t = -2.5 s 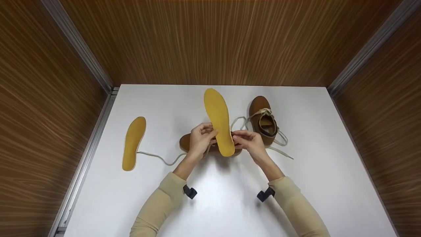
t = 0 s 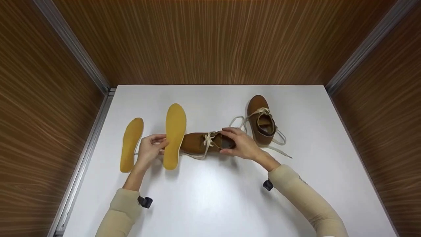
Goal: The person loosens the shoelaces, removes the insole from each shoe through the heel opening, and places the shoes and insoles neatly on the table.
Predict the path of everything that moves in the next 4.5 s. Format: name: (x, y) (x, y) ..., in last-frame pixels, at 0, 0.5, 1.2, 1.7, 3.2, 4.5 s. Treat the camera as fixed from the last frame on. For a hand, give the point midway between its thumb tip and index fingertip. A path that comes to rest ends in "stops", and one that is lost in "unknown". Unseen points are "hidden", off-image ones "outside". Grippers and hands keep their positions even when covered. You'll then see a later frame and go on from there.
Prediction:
yellow insole: (174, 136) (163, 134) (160, 128) stops
left hand: (172, 137) (161, 135) (158, 129) (156, 129) (168, 136) (170, 137)

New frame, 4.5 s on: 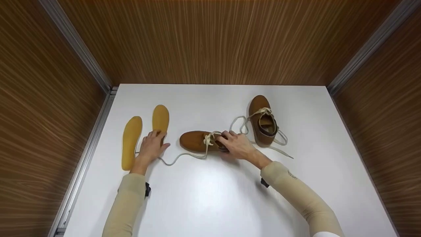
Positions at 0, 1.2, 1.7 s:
brown lace-up shoe: (208, 142) (218, 134) (233, 131)
right hand: (223, 144) (235, 141) (251, 141)

